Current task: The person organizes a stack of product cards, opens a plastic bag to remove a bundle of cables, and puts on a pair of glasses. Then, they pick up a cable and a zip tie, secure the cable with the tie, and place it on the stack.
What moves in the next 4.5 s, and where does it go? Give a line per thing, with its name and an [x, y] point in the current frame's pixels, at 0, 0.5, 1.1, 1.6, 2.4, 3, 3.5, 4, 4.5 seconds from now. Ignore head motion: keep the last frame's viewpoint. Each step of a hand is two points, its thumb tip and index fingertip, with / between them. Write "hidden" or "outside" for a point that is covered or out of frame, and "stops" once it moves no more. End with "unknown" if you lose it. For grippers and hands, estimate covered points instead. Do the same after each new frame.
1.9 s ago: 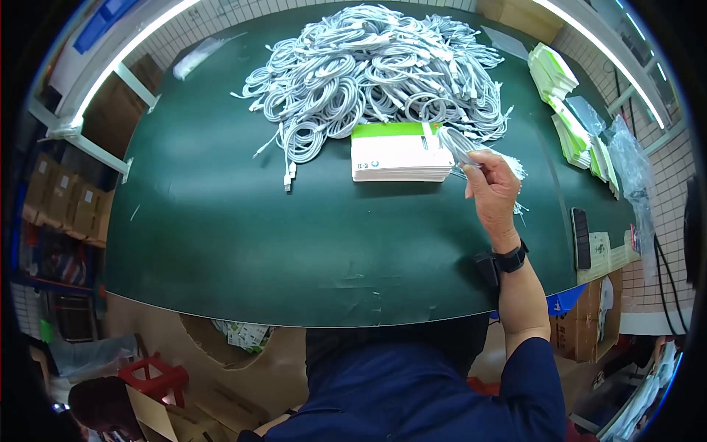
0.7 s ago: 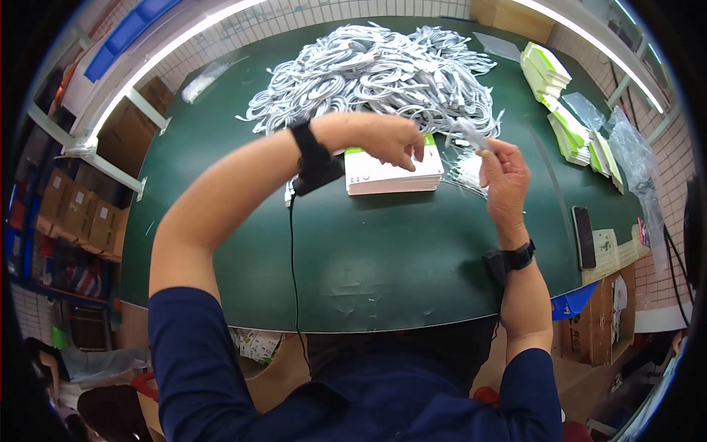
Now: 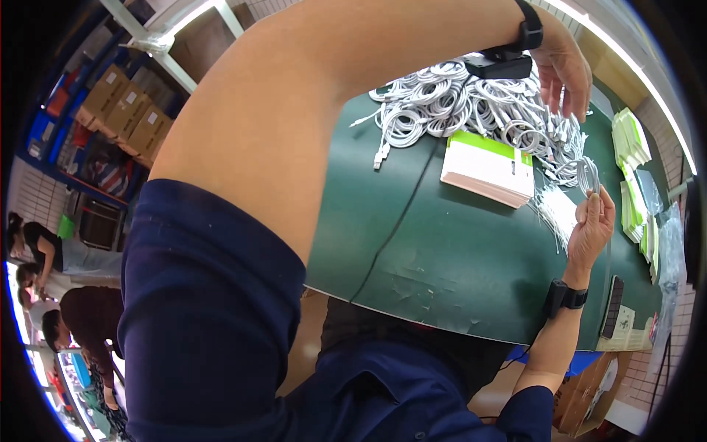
coiled white cable: [588, 179] [586, 163] [572, 161] [579, 169] [566, 165] [563, 165] [578, 166] [562, 169] [567, 173]
left hand: [573, 123]/[563, 120] [298, 333]/[303, 318] [332, 399]/[338, 383] [343, 392]/[343, 383] [347, 385]/[357, 386] [334, 363]/[352, 366] [317, 369]/[311, 367] [218, 401]/[211, 390] [290, 422]/[304, 433]
right hand: [595, 198]/[596, 186] [597, 182]/[592, 176] [589, 178]/[584, 174] [592, 185]/[587, 184] [582, 182]/[577, 183] [578, 183]/[574, 186] [593, 185]/[589, 184] [580, 182]/[574, 180] [582, 190]/[575, 183]

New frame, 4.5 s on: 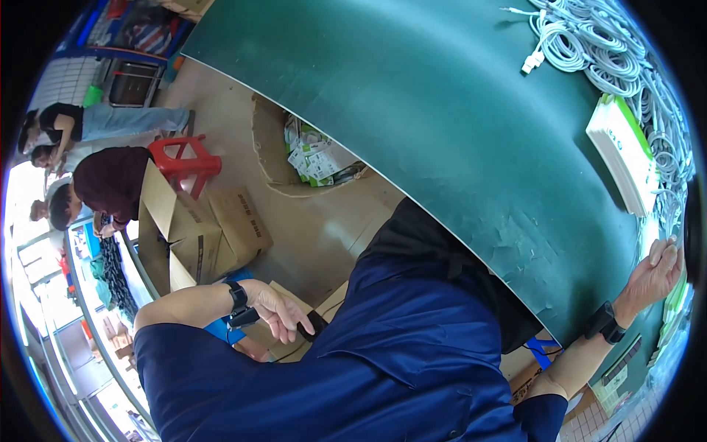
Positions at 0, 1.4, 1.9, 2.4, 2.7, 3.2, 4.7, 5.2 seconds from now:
coiled white cable: [669, 221] [668, 219] [668, 216] [668, 217] [669, 215] [672, 211] [644, 194] [634, 205]
left hand: [297, 324]/[307, 335] [340, 235]/[347, 242] outside unknown
right hand: [671, 248]/[669, 236] [668, 251]/[675, 239] [665, 245]/[671, 233] [665, 246]/[672, 234] [666, 245]/[672, 232] [671, 242]/[676, 228] [639, 214]/[648, 196] [626, 216]/[635, 196]

